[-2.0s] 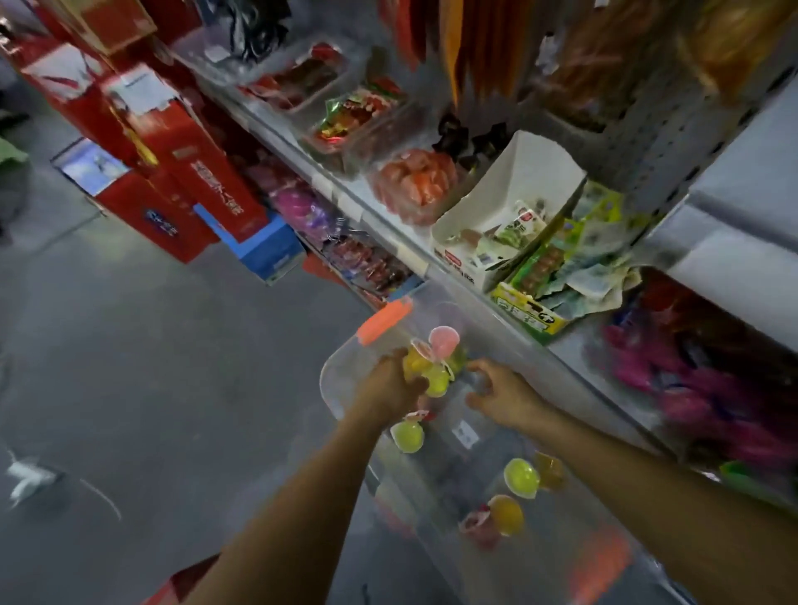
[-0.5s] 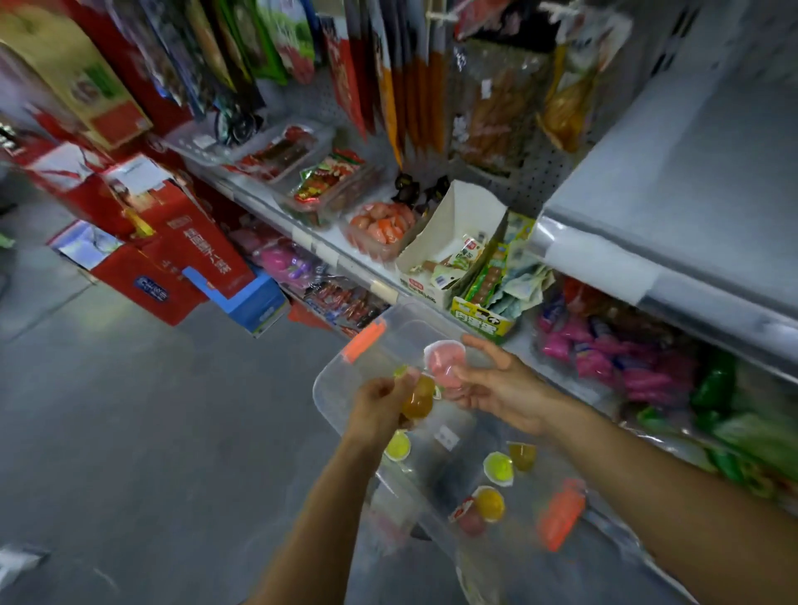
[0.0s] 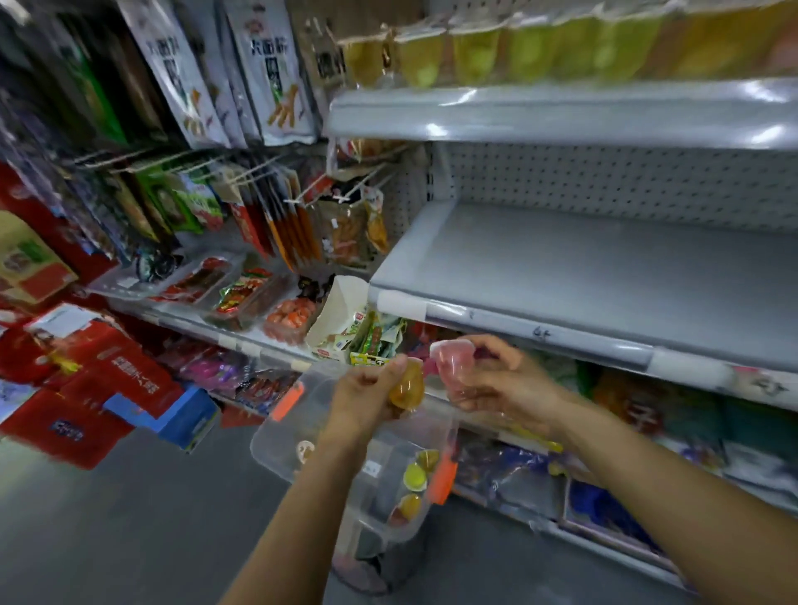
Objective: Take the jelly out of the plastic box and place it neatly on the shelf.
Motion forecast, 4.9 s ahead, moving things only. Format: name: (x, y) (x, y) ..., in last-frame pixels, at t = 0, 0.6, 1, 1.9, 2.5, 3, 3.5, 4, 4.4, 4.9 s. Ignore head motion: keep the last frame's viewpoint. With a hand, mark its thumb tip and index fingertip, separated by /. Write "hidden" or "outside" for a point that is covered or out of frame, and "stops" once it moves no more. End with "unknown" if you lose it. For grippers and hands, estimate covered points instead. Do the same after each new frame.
pink jelly cup: (453, 363) outside hidden hidden hidden hidden hidden hidden hidden hidden
orange jelly cup: (405, 384) outside hidden hidden hidden hidden hidden hidden hidden hidden
left hand: (407, 358)/(407, 386) outside unknown
right hand: (454, 385)/(450, 352) outside unknown

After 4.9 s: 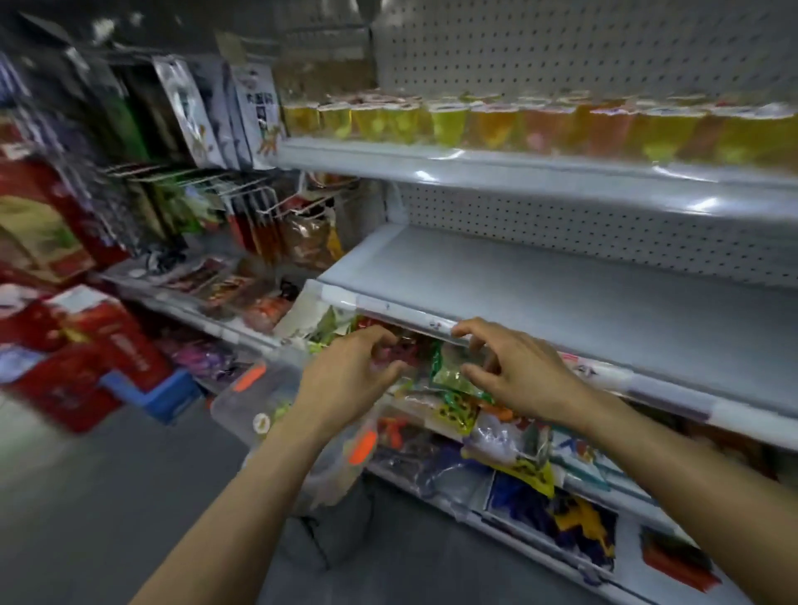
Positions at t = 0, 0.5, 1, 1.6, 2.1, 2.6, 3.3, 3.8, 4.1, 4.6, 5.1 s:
green jelly cup: hidden hidden (289, 386) (300, 410) (308, 398) (316, 376) (549, 391) outside outside outside outside
green jelly cup: hidden hidden (277, 396) (294, 415) (285, 400) (292, 383) (504, 382) outside outside outside outside
left hand: (404, 363)/(396, 340) (251, 396)/(246, 392) (277, 401)/(273, 399) (294, 415)/(286, 415) (286, 396)/(275, 399) (284, 367)/(287, 374) (532, 372)/(512, 350) outside outside outside outside
right hand: (458, 363)/(448, 328) (306, 386)/(305, 375) (308, 400)/(302, 390) (310, 409)/(296, 398) (301, 408)/(310, 399) (309, 388)/(315, 375) (537, 410)/(540, 382) outside outside outside outside

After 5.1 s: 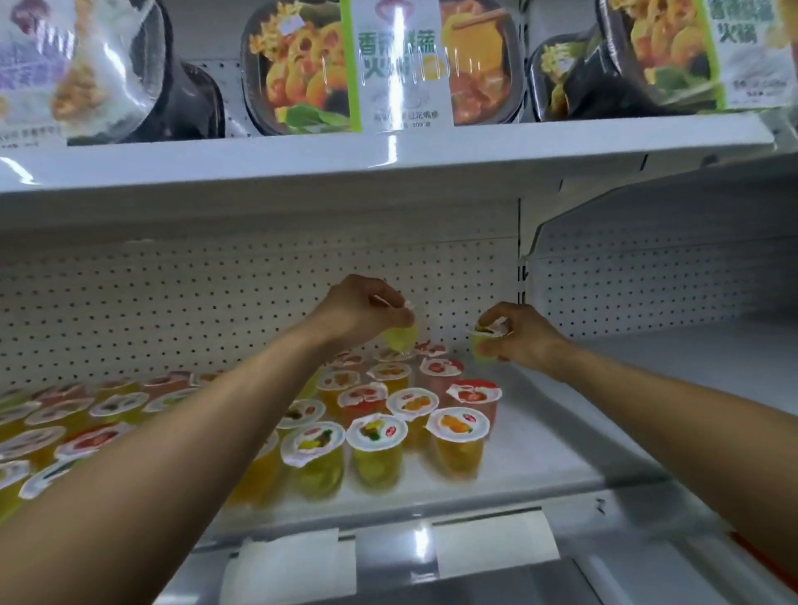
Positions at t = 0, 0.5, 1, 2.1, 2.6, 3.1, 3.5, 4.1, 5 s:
green jelly cup: (487, 341) (472, 353) (477, 355) (477, 355) hidden hidden hidden hidden hidden
green jelly cup: (399, 331) (403, 337) (452, 322) (491, 368) stops
left hand: (416, 313)/(408, 303) (418, 320)/(408, 309) (478, 296)/(446, 292) (448, 357)/(445, 345) (418, 446)/(399, 404) outside outside unknown
right hand: (475, 352)/(477, 328) (458, 364)/(461, 344) (454, 337)/(448, 297) (501, 373)/(495, 341) (510, 425)/(499, 391) outside outside outside outside

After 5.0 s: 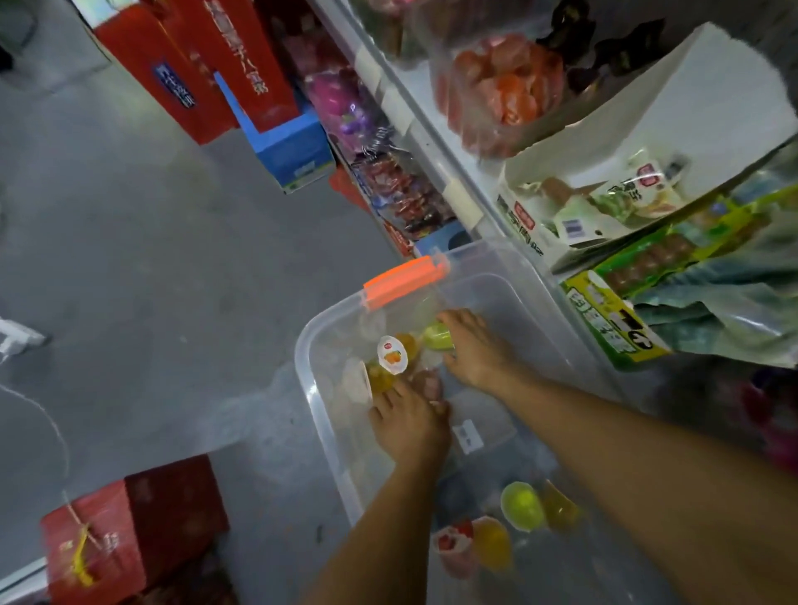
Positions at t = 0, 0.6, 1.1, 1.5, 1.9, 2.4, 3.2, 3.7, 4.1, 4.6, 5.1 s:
pink jelly cup with red lid: (428, 385) (439, 402) outside hidden hidden hidden hidden hidden hidden hidden hidden
green jelly cup: (438, 336) (490, 391) hidden hidden hidden hidden hidden hidden hidden hidden hidden
left hand: (440, 396)/(398, 380) (450, 406)/(415, 373) outside unknown
right hand: (450, 352)/(443, 318) (473, 388)/(499, 357) outside unknown

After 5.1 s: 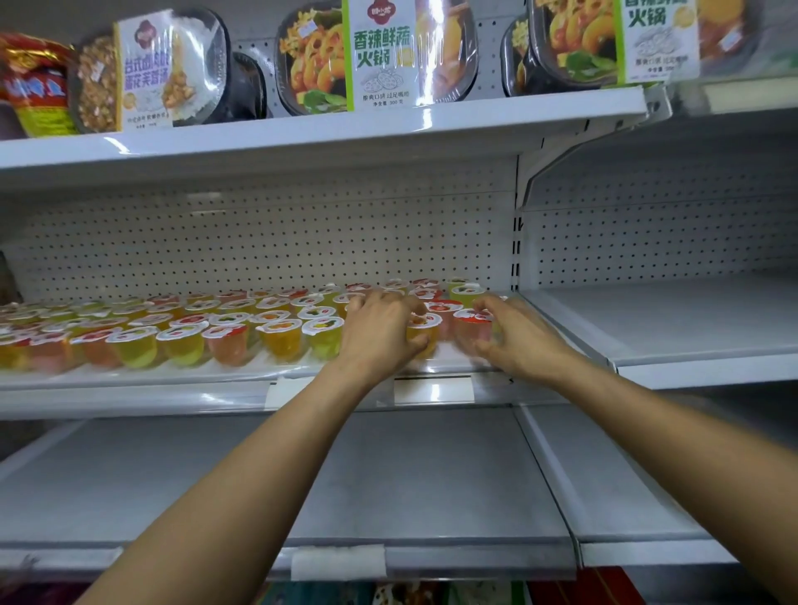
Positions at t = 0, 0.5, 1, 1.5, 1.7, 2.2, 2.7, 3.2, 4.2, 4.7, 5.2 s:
yellow-green jelly cup: hidden hidden hidden outside outside outside outside outside outside (336, 481) (422, 298)
yellow-green jelly cup: outside outside outside outside outside outside outside outside outside (397, 475) (519, 299)
left hand: (429, 330)/(426, 305) (312, 457)/(297, 427) outside outside outside outside outside outside outside (359, 500)/(321, 455) (439, 315)/(410, 281)
right hand: (466, 340)/(473, 305) (383, 444)/(370, 412) outside outside outside outside outside outside outside/(57, 576) (386, 500)/(405, 454) (506, 313)/(524, 284)

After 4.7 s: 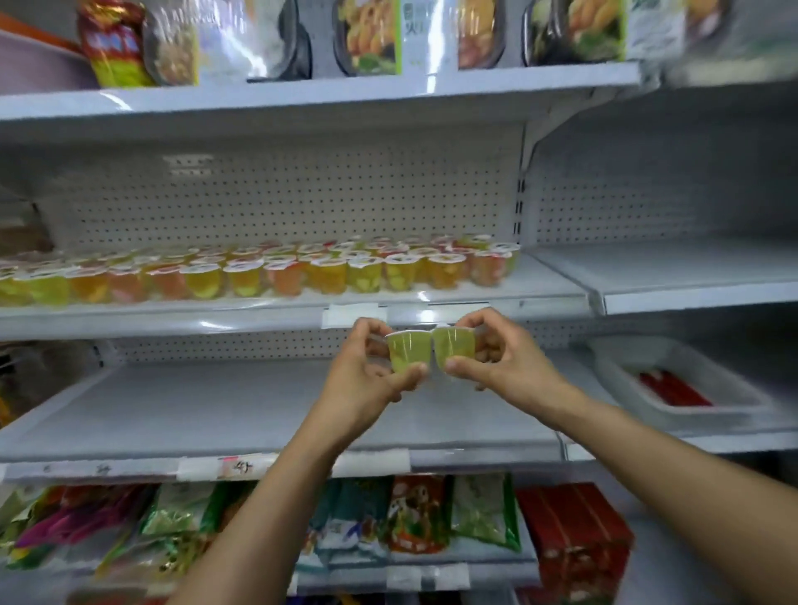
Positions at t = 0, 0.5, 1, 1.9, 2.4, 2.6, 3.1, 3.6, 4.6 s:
yellow-green jelly cup: (409, 351) (462, 229) (443, 204) (492, 196) (520, 234) (518, 239) (519, 239) (533, 235) hidden
yellow-green jelly cup: (454, 346) (536, 231) (512, 221) (502, 236) (502, 236) (502, 236) (502, 236) (502, 236) hidden
left hand: (426, 364)/(395, 336) (475, 242)/(451, 216) (452, 213)/(438, 190) (503, 203)/(482, 173) (491, 242)/(495, 239) (485, 244)/(493, 238) (487, 240)/(491, 229) (494, 249)/(490, 221) (46, 506)/(43, 472)
right hand: (445, 364)/(456, 336) (525, 244)/(540, 220) (505, 231)/(513, 211) (487, 184)/(484, 177) (513, 243)/(511, 231) (511, 251)/(508, 240) (513, 244)/(512, 231) (549, 256)/(544, 233) (114, 476)/(110, 457)

